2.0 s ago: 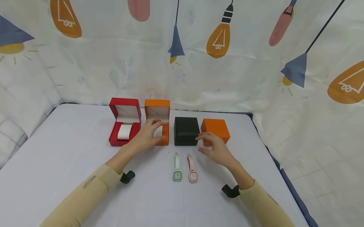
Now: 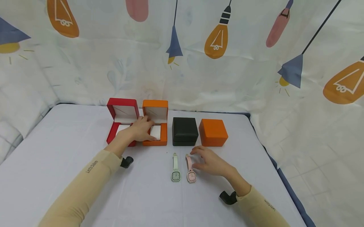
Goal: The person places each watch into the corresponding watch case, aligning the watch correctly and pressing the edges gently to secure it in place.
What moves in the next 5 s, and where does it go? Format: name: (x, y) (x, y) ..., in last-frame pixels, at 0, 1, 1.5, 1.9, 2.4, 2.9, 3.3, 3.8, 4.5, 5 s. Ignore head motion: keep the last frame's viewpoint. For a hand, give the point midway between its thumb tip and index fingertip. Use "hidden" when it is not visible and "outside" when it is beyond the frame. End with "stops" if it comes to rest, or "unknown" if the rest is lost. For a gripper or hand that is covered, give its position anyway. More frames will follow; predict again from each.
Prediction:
pink wristwatch: (191, 175) (191, 175) (191, 175) (191, 175) (191, 175) (191, 175) (191, 176) (190, 176) (190, 174) (187, 167)
white watch cushion: (155, 132) (155, 131) (155, 129) (156, 128) (157, 125) (157, 124) (158, 124) (158, 125) (158, 126) (158, 128)
left hand: (149, 133) (149, 131) (149, 128) (149, 127) (150, 123) (151, 122) (150, 122) (150, 123) (151, 124) (150, 126)
right hand: (186, 162) (185, 163) (184, 164) (185, 164) (185, 167) (184, 170) (184, 173) (183, 173) (182, 168) (180, 162)

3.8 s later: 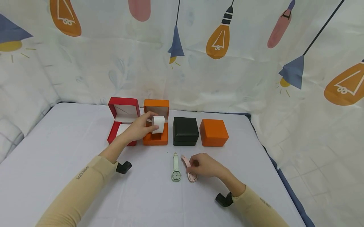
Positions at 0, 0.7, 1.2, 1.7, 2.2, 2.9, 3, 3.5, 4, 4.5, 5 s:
pink wristwatch: (191, 175) (191, 173) (188, 167) (187, 162) (188, 160) (187, 158) (187, 157) (186, 156) stops
white watch cushion: (159, 124) (159, 125) (159, 127) (160, 130) (161, 134) (166, 142) (167, 143) (171, 147) (174, 149) stops
left hand: (151, 122) (152, 124) (151, 125) (153, 127) (154, 131) (158, 140) (159, 141) (164, 144) (167, 147) (169, 148) (170, 147)
right hand: (183, 172) (182, 168) (181, 162) (181, 154) (182, 150) (181, 148) (181, 147) (180, 145) stops

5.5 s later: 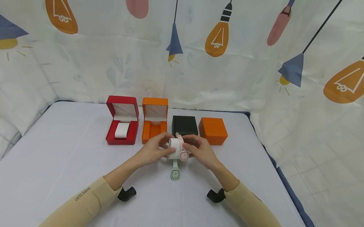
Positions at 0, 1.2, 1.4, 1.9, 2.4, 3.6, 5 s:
pink wristwatch: (184, 154) (182, 147) (182, 146) (182, 143) (182, 143) (181, 142) (180, 146)
white watch cushion: (175, 148) (172, 144) stops
left hand: (169, 146) (166, 140) (167, 140) (166, 139) (166, 142) stops

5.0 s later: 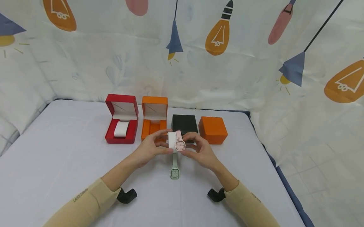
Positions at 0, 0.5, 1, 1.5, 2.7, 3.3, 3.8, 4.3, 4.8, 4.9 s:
right hand: (176, 147) (175, 147) (174, 147) (172, 148) (172, 149) (171, 149) (170, 146) stops

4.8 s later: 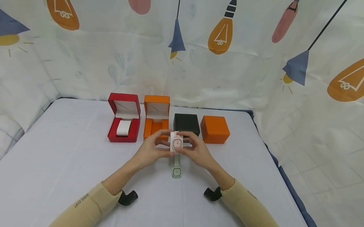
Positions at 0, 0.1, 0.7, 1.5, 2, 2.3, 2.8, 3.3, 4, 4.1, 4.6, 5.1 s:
pink wristwatch: (177, 143) (177, 143) (174, 142) (171, 139) (163, 133) (159, 129) (156, 125) stops
white watch cushion: (176, 142) (176, 142) (173, 141) (171, 140) (163, 134) (159, 131) (156, 127) stops
left hand: (167, 143) (167, 144) (166, 143) (162, 141) (154, 134) (151, 131) (147, 126) (148, 126) (148, 127) (148, 127) (148, 127) (145, 124)

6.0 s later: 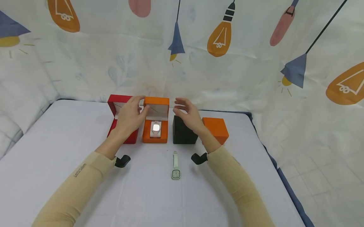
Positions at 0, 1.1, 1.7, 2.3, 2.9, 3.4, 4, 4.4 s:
orange watch box: (156, 120) (156, 120) (156, 121) (156, 123) (155, 126) stops
left hand: (140, 102) (143, 99) (146, 102) (146, 109) (146, 114) (145, 118) (145, 122) (145, 124)
right hand: (168, 104) (156, 99) (156, 103) (155, 108) (154, 114) (155, 118) (154, 122) (154, 123)

